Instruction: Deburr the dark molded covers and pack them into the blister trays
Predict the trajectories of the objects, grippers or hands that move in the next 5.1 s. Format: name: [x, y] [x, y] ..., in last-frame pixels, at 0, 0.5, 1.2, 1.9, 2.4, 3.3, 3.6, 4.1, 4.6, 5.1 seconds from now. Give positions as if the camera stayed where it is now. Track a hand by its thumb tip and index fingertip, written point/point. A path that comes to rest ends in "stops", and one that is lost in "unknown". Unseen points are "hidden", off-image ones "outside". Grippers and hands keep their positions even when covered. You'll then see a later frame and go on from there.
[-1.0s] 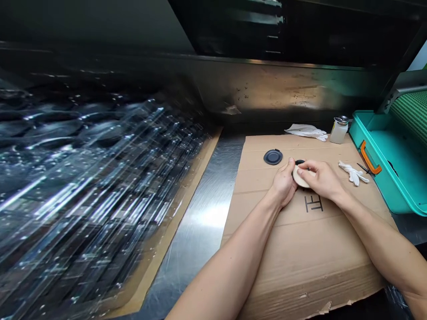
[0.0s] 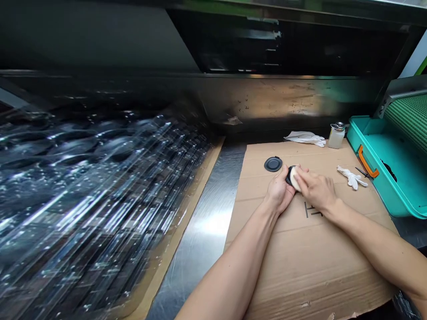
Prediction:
black round molded cover: [290, 175] [290, 173] [295, 171] [292, 173] [296, 174] [296, 175] [297, 176] [291, 172] [297, 176] [302, 184]
cream half-round sponge pad: [295, 178] [304, 174] [295, 187] [307, 173] [303, 185] [301, 163] [314, 162] [312, 174] stops
left hand: [287, 164]/[300, 165] [280, 163]/[292, 162] [287, 163]/[298, 161] [282, 164]/[294, 162] [290, 164]/[301, 164] [287, 165]/[298, 163] [288, 165]/[302, 167] [289, 163]/[295, 162] [311, 182]/[290, 153] [302, 175]/[300, 175]
right hand: [297, 175]/[296, 166] [303, 171]/[304, 166] [299, 178]/[296, 179] [309, 168]/[307, 166] [303, 177]/[301, 179] [300, 169]/[299, 165] [316, 160]/[315, 158] [316, 166]/[316, 173] stops

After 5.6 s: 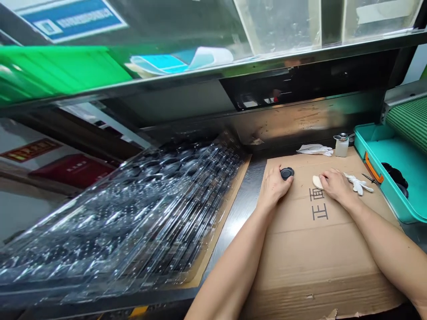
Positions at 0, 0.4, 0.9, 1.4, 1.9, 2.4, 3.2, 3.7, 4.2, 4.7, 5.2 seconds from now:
black round molded cover: [287, 172] [278, 172] stops
black round molded cover: hidden outside outside [410, 123] [293, 177] [303, 184] [296, 180] [296, 182] [299, 184] [297, 182] [296, 181]
cream half-round sponge pad: [318, 181] [313, 183] [307, 189] [313, 190] [317, 186] [317, 186] [318, 186] [303, 182] [314, 174] [320, 174] [319, 176]
left hand: [294, 177]/[285, 165] [284, 175]/[276, 164] outside [418, 119]/[413, 120] [292, 173]/[304, 171] [299, 175]/[303, 172] [287, 172]/[301, 173] [292, 173]/[304, 173] [290, 176]/[300, 175] [290, 173]/[301, 174] [312, 182]/[291, 163]
right hand: [322, 176]/[322, 180] [319, 178]/[319, 181] [306, 192]/[306, 187] [311, 191]/[311, 185] [314, 188]/[312, 182] [308, 182]/[309, 183] [311, 189]/[313, 180] [302, 191]/[297, 184] [313, 180]/[310, 175] [317, 178]/[317, 172] [317, 180]/[316, 173]

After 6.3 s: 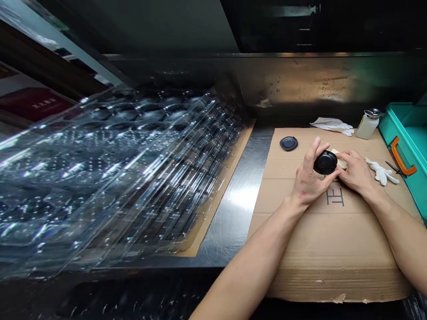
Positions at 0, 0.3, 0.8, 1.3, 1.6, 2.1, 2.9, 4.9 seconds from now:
left hand: [344, 171]/[323, 138] [346, 171]/[317, 135] [344, 171]/[315, 134] [339, 171]/[320, 139] [339, 171]/[322, 139] [329, 165]/[323, 165] [320, 150]/[323, 162] [344, 174]/[337, 179]
right hand: [335, 164]/[332, 156] [334, 164]/[333, 156] [338, 154]/[336, 154] [335, 157]/[335, 160] [334, 158]/[335, 162] [323, 167]/[331, 169] [320, 173]/[325, 151] outside

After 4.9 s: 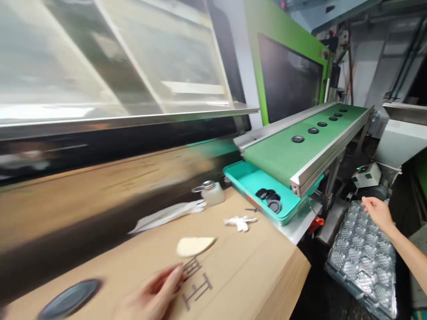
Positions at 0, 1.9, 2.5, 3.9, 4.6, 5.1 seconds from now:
black round molded cover: [298, 139] [213, 183] [145, 268] [138, 267] [148, 265] [144, 267]
cream half-round sponge pad: [195, 245] hidden [171, 246] [189, 227] [174, 262] [199, 229]
left hand: [186, 259]/[187, 268] [216, 178]/[218, 173] [137, 261]/[148, 252] [115, 262]/[150, 245] [139, 252]/[165, 245] [112, 271]/[144, 249]

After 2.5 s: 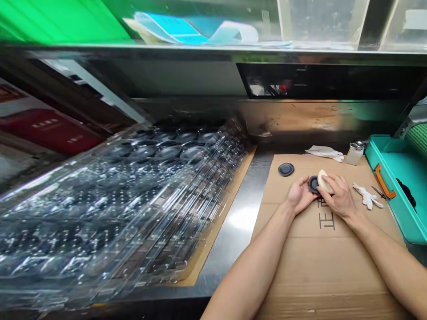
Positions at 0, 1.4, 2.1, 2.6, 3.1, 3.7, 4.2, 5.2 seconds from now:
black round molded cover: [314, 185] [311, 181] [316, 185] [310, 182] [305, 179] [312, 183] [321, 193] [321, 192]
cream half-round sponge pad: [324, 180] [336, 176] [320, 192] [336, 181] [332, 184] [324, 185] [327, 181] [328, 178]
small white cloth glove: [368, 197] [368, 197] [368, 197] [368, 197] [368, 197] [368, 197] [368, 197] [331, 190]
left hand: [310, 176]/[318, 176] [304, 169]/[318, 172] [313, 172]/[324, 178] [301, 172]/[313, 171] [297, 173]/[311, 170] [305, 173]/[319, 172] [315, 178]/[325, 179] [314, 175]/[324, 187]
right hand: [321, 189]/[321, 177] [327, 182]/[337, 167] [322, 197]/[318, 183] [332, 188]/[332, 173] [326, 188]/[329, 177] [327, 181]/[328, 176] [326, 180]/[326, 178] [328, 188]/[324, 189]

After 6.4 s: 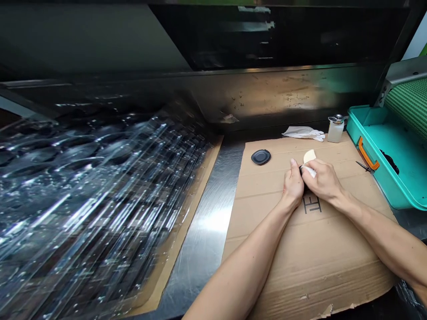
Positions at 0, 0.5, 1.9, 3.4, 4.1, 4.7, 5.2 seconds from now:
black round molded cover: [302, 175] [302, 173] [305, 179] [303, 178] [304, 176] [301, 173] [294, 170]
small white cloth glove: [309, 171] [325, 152] [305, 167] [302, 168] [308, 170] [309, 169] [322, 166]
left hand: [295, 157]/[308, 173] [289, 159]/[311, 165] [291, 154]/[306, 171] [294, 153]/[303, 172] [295, 154]/[305, 172] [287, 156]/[301, 166] [280, 160]/[294, 163]
right hand: [306, 168]/[304, 172] [321, 151]/[320, 153] [306, 170]/[301, 173] [306, 170]/[303, 174] [310, 168]/[307, 172] [304, 175]/[302, 179] [316, 165]/[314, 168]

